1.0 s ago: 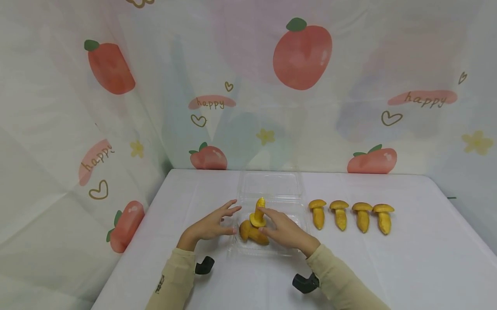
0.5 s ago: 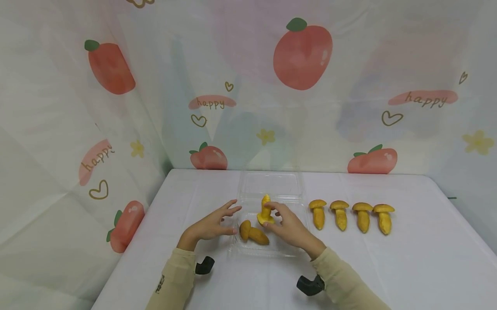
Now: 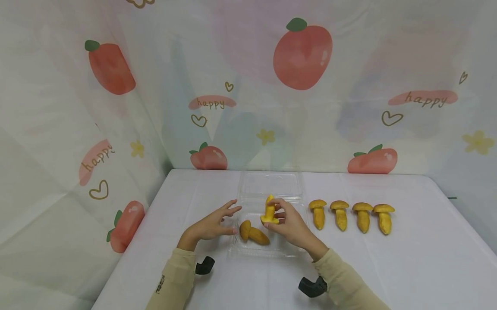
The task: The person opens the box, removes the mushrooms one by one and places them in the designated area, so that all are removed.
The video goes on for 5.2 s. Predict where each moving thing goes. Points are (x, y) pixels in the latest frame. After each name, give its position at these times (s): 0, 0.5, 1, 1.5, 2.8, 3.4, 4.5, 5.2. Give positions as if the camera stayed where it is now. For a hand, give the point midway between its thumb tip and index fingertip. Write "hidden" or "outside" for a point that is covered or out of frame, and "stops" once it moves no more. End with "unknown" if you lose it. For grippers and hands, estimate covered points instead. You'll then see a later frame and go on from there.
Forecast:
yellow mushroom: (269, 211) (275, 212) (280, 212) (287, 213) (297, 212) (314, 211) (358, 196) (380, 195)
right hand: (274, 214) (278, 212) (286, 205) (296, 204) (310, 214) (325, 209) (365, 196) (388, 194)

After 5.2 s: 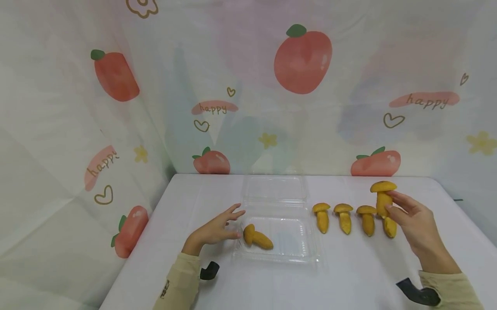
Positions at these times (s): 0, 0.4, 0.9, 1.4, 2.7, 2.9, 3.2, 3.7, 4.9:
yellow mushroom: (384, 197) (393, 198) (400, 200) (411, 205) (413, 221) stops
right hand: (392, 196) (400, 196) (410, 199) (418, 207) (425, 222) (425, 223) (426, 223) (426, 224) (434, 220)

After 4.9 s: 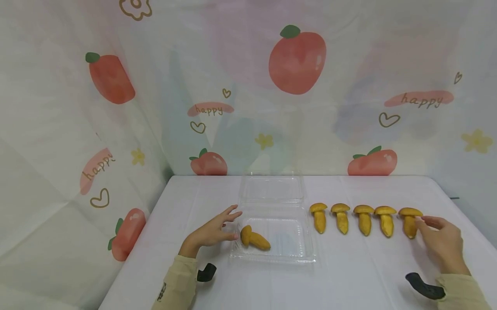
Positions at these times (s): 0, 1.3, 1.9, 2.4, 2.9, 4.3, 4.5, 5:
right hand: (430, 218) (398, 204) (366, 207) (336, 213) (304, 218) (256, 240) stops

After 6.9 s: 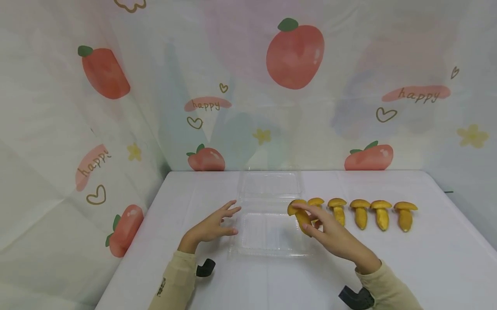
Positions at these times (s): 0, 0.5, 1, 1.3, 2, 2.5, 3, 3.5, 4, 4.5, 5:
yellow mushroom: (301, 215) (316, 208) (341, 198) (351, 195) (370, 193) (379, 194) (388, 194) (403, 197) (421, 201) (433, 208) hidden
right hand: (305, 214) (320, 207) (343, 197) (355, 194) (373, 192) (382, 190) (392, 191) (406, 194) (427, 198) (440, 203) unknown

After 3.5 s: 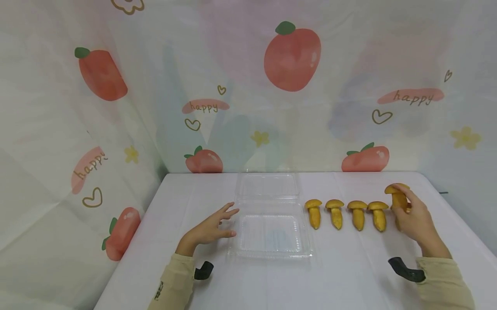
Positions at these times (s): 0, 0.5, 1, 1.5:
yellow mushroom: (399, 197) (416, 202) (428, 208) hidden
right hand: (402, 195) (423, 198) (435, 203) unknown

